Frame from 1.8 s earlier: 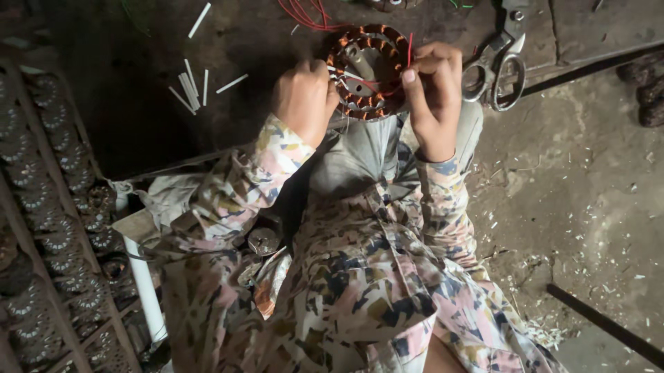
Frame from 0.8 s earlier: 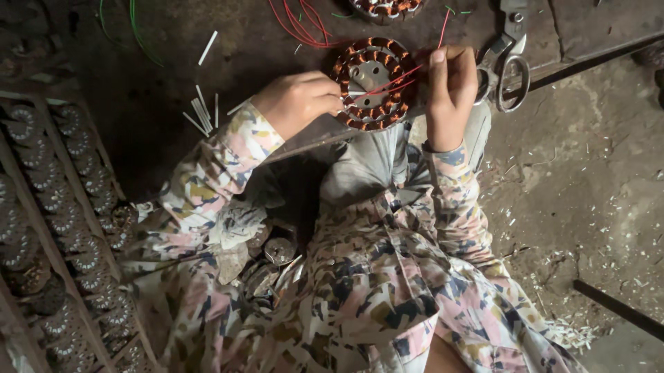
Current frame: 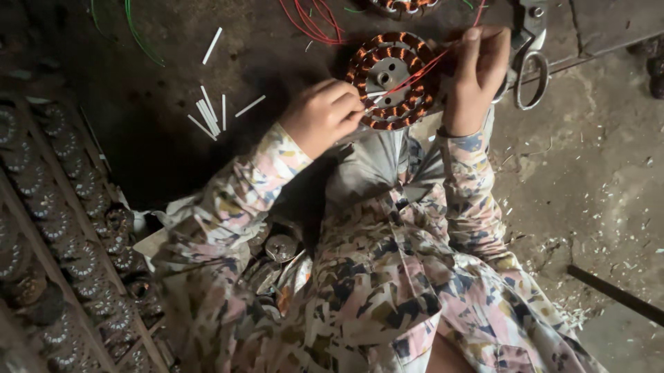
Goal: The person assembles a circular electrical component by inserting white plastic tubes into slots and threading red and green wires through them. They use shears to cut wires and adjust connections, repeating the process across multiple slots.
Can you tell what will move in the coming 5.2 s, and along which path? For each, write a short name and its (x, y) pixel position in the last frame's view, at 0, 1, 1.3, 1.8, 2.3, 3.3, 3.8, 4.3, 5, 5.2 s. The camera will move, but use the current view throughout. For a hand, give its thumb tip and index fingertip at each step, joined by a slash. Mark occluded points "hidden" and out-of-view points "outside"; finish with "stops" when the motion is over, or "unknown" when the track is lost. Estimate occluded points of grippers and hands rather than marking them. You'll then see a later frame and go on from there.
copper-wound circular stator: (390, 80) (409, 69) (406, 67) (409, 71) (412, 69) (415, 62) (408, 66) (398, 45) stops
red lead wires: (441, 56) (445, 50) (441, 38) (440, 59) (440, 63) (446, 57) (435, 24) stops
left hand: (358, 115)/(354, 111) (380, 99)/(376, 92) (396, 80)/(390, 80) (402, 87)/(393, 87) (401, 83)/(395, 80) (382, 90)/(384, 74) (379, 103)/(392, 88) (384, 98)/(393, 80) (395, 98)/(403, 80) (398, 98)/(401, 86)
right hand: (476, 30)/(470, 38) (469, 29)/(468, 19) (471, 25)/(478, 2) (464, 28)/(482, 0) (463, 33)/(473, 4) (474, 28)/outside (426, 105)/(448, 87) (396, 102)/(404, 96) (451, 137)/(458, 137) (451, 129)/(471, 108)

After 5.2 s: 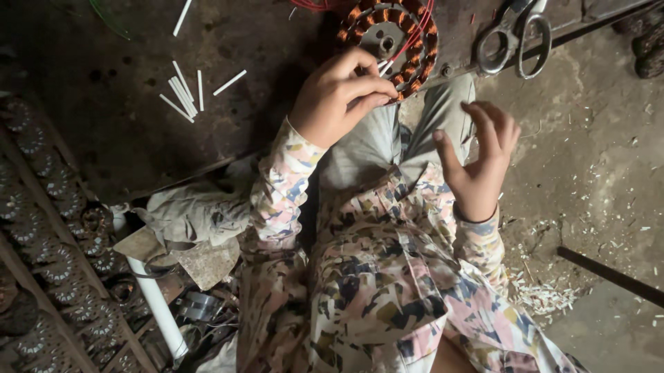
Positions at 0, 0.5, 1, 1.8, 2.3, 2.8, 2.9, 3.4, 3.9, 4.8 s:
copper-wound circular stator: (388, 49) (393, 42) (390, 48) (391, 43) (392, 46) (375, 51) (383, 36) stops
left hand: (387, 101)/(390, 89) (390, 103)/(402, 85) (386, 100)/(388, 86) (388, 106)/(388, 92) (389, 103)/(389, 93) (357, 87)/(357, 78) (309, 44)/(308, 42) outside outside outside
right hand: (441, 132)/(461, 110) (404, 110)/(411, 95) (412, 104)/(418, 106) (402, 118)/(407, 109) (412, 108)/(419, 100) (449, 161)/(451, 159) (443, 163)/(442, 159) (416, 156)/(416, 156) (340, 207)/(338, 202) (410, 165)/(410, 164)

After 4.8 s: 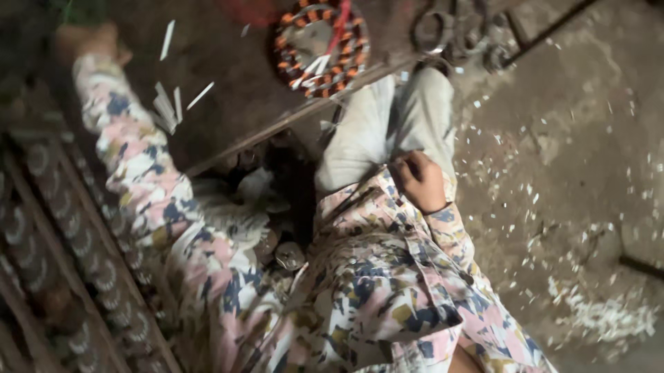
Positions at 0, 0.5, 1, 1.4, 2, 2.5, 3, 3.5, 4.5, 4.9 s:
green wire: (75, 15) (145, 48) (219, 83) (275, 166) (365, 191) (395, 204) (409, 197) (429, 189) (426, 194) (450, 201)
white plastic tube: (200, 95) (200, 95) (212, 99) (264, 123) (376, 157) (403, 159) (436, 162) (471, 191) (424, 207) (428, 214)
left hand: (120, 29)/(107, 32) (124, 73)/(113, 74) (209, 103)/(202, 96) (259, 135)/(259, 120) (369, 168)/(367, 158) (395, 192)/(406, 175) (429, 203)/(435, 193) (416, 184)/(418, 171) (411, 185)/(417, 178) (431, 199)/(440, 191)
right hand: (399, 163)/(400, 163) (400, 154)/(402, 156) (401, 155)/(403, 155) (373, 161)/(372, 157) (373, 159)/(375, 152) (396, 189)/(403, 184) (427, 170)/(431, 165) (483, 194)/(502, 186) (417, 198)/(430, 173) (468, 203)/(471, 197)

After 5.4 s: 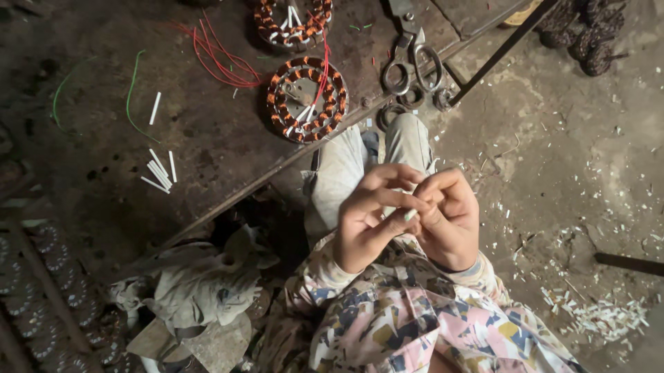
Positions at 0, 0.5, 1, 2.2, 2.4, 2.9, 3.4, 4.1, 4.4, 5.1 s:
left hand: (416, 214)/(422, 201) (418, 264)/(431, 247) (431, 295)/(442, 307) outside/(500, 366) outside/(499, 370) outside (450, 354)/(469, 343) (432, 211)/(428, 199) (417, 212)/(420, 195) (419, 209)/(422, 197)
right hand: (428, 207)/(426, 196) (429, 216)/(439, 196) (433, 227)/(428, 218) (433, 295)/(439, 287) (440, 300)/(443, 284) (456, 296)/(441, 277) (432, 277)/(423, 267) (416, 219)/(404, 204) (412, 225)/(396, 218) (419, 216)/(414, 215)

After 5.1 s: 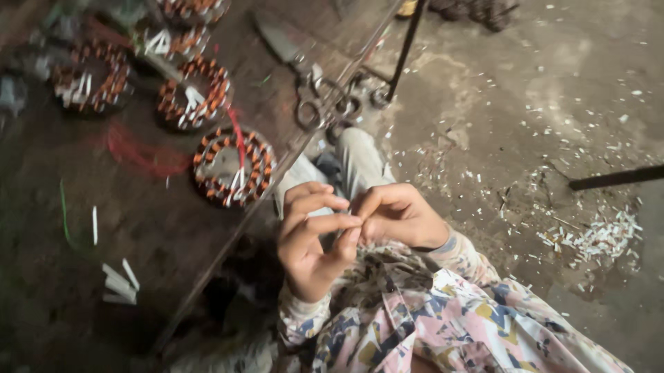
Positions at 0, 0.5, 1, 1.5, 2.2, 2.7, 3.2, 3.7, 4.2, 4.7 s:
green wire: hidden (341, 224) (335, 223) (340, 221) (318, 175) (255, 196) stops
white plastic tube: hidden hidden hidden (362, 210) (320, 203) (290, 198) (286, 204) (282, 211) (283, 200) hidden
left hand: (357, 228)/(352, 218) (330, 228)/(323, 223) (319, 225)/(311, 221) (290, 217)/(286, 218) (238, 205)/(229, 201) (238, 205)/(233, 199) (241, 206)/(240, 201) (247, 197)/(239, 193) (250, 192)/(247, 189) (247, 197)/(249, 192)
right hand: (368, 228)/(363, 228) (354, 224)/(352, 221) (350, 219)/(352, 222) (345, 222)/(346, 214) (329, 183)/(330, 177) (258, 196)/(265, 192) (257, 197)/(263, 193) (260, 205)/(247, 193) (255, 200)/(248, 192) (257, 199)/(254, 191)

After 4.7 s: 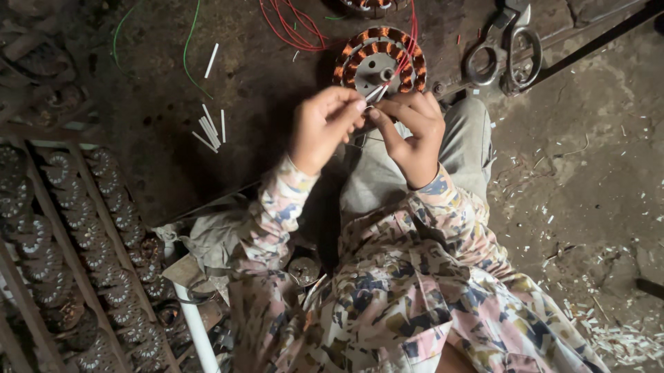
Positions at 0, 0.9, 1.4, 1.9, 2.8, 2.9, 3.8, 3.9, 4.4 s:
copper-wound circular stator: (380, 72) (386, 67) (392, 63) (388, 68) (378, 74) stops
left hand: (361, 106)/(364, 103) (365, 115)/(365, 103) (374, 124)/(378, 110) (359, 97)/(356, 89) (358, 116)/(357, 105) (361, 131)/(360, 122) (365, 118)/(362, 115) (362, 107)/(360, 101) (362, 116)/(360, 109)

